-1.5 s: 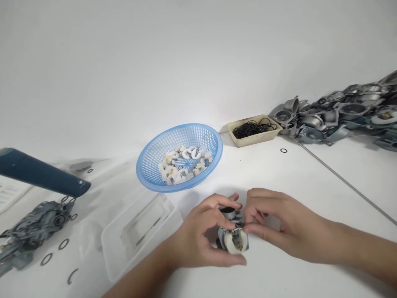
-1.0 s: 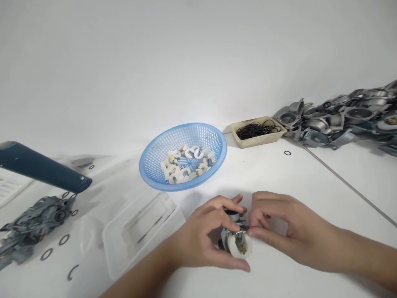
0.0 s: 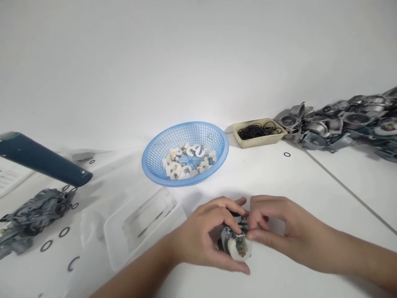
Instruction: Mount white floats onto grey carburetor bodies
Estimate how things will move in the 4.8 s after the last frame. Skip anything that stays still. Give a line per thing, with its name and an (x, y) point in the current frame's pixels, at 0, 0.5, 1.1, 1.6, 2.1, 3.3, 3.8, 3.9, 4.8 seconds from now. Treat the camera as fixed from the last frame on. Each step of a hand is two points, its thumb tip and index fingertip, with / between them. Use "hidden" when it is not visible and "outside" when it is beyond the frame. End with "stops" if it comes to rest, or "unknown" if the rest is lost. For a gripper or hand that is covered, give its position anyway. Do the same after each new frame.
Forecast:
grey carburetor body: (233, 236) (234, 233) (235, 232) (235, 231) (235, 232) (235, 230) (236, 229) (236, 229) (235, 224)
white horseshoe float: (239, 248) (241, 245) (241, 245) (242, 244) (241, 244) (242, 241) (241, 241) (241, 241) (241, 235)
small metal hinge pin: (243, 235) (245, 234) (245, 233) (244, 230) (243, 231) (244, 228) (245, 228) (244, 228) (243, 222)
left hand: (251, 290)/(241, 237) (249, 289)/(241, 234) (247, 283)/(239, 235) (248, 284)/(238, 232) (248, 285)/(236, 233) (252, 278)/(239, 233) (249, 274)/(235, 229) (250, 275)/(236, 230) (249, 262)/(236, 226)
right hand: (245, 233)/(262, 241) (250, 240)/(256, 238) (252, 235)/(253, 238) (252, 230)/(249, 234) (249, 232)/(249, 236) (248, 228)/(249, 231) (254, 237)/(256, 229) (253, 231)/(254, 228) (248, 223)/(253, 224)

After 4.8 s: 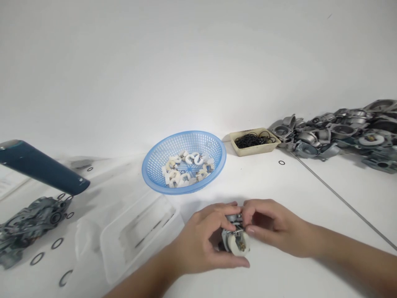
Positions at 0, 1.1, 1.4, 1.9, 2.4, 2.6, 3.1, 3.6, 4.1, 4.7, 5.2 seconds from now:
left hand: (248, 271)/(234, 234) (250, 273)/(234, 232) (251, 277)/(235, 232) (256, 278)/(232, 230) (256, 277)/(227, 234) (254, 277)/(228, 232) (255, 275)/(230, 235) (254, 273)/(230, 233) (254, 274)/(235, 232) (253, 272)/(231, 233) (252, 271)/(233, 232)
right hand: (246, 230)/(251, 231) (244, 228)/(249, 229) (249, 237)/(250, 231) (257, 270)/(251, 232) (250, 261)/(249, 232) (248, 262)/(248, 232) (248, 262)/(248, 232) (247, 260)/(249, 232) stops

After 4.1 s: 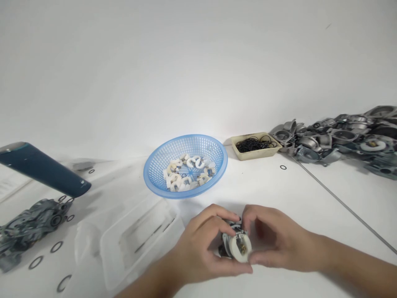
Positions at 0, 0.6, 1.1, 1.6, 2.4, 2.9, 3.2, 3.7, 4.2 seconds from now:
left hand: (257, 283)/(237, 238) (256, 281)/(233, 239) (255, 280)/(235, 238) (256, 280)/(238, 237) (254, 276)/(238, 234) (256, 282)/(237, 238) (256, 286)/(238, 238) (256, 292)/(236, 236) (254, 288)/(236, 234)
right hand: (249, 268)/(251, 237) (249, 266)/(250, 237) (249, 265)/(249, 237) (247, 234)/(247, 237) (245, 232)/(246, 235) (251, 238)/(252, 238) (257, 249)/(253, 238) (259, 275)/(252, 231) (242, 274)/(224, 215)

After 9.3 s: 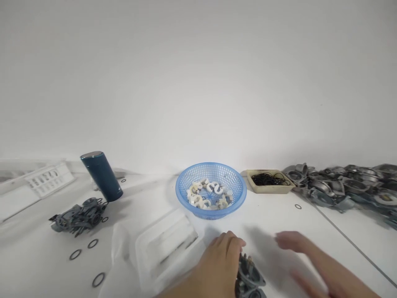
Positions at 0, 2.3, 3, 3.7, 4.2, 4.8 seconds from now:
grey carburetor body: (249, 279) hidden (246, 266) (242, 273) stops
white horseshoe float: hidden (234, 209) (262, 251) (272, 274) (262, 271) (256, 261)
left hand: outside/(244, 249) (252, 265)/(251, 257) (240, 257)/(243, 240) (270, 289)/(260, 270) (255, 265)/(251, 262) (250, 259)/(243, 257)
right hand: (294, 271)/(282, 240) (230, 205)/(239, 217) (261, 247)/(270, 257) (264, 278)/(262, 265) (264, 290)/(258, 257) (254, 276)/(250, 247)

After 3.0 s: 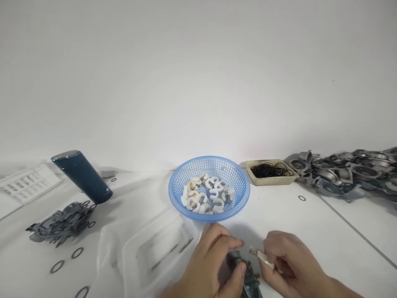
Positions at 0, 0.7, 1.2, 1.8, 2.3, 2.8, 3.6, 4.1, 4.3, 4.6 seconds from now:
grey carburetor body: (246, 277) (242, 293) (242, 293) (242, 293) (244, 283) (245, 281) (242, 290) stops
white horseshoe float: (265, 261) (280, 296) (266, 291) (258, 273) (264, 257) (262, 266) (256, 283) (255, 285) (255, 283) (254, 280)
left hand: (239, 266)/(243, 246) outside/(264, 292) (257, 281)/(252, 277) (252, 270)/(243, 266) outside/(243, 258) outside/(244, 254) outside/(244, 269) outside/(243, 267) outside/(244, 268) outside/(244, 266)
right hand: (264, 254)/(275, 269) outside/(266, 280) outside/(262, 273) (256, 295)/(251, 257) (264, 276)/(254, 249) (266, 290)/(254, 257) outside/(256, 278) outside/(254, 280) outside/(254, 280) outside/(253, 276)

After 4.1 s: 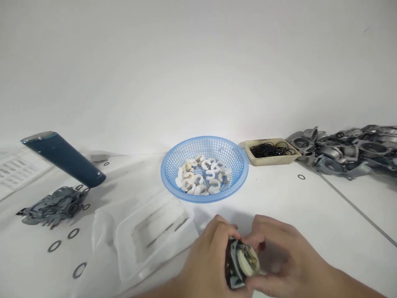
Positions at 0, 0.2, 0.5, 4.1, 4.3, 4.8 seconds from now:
grey carburetor body: (235, 264) (235, 263) (235, 262) hidden hidden (245, 249)
right hand: (245, 284)/(247, 255) (248, 289)/(247, 255) (246, 284)/(247, 251) (183, 237)/(174, 248) (182, 237)/(173, 251) (196, 233)/(182, 243)

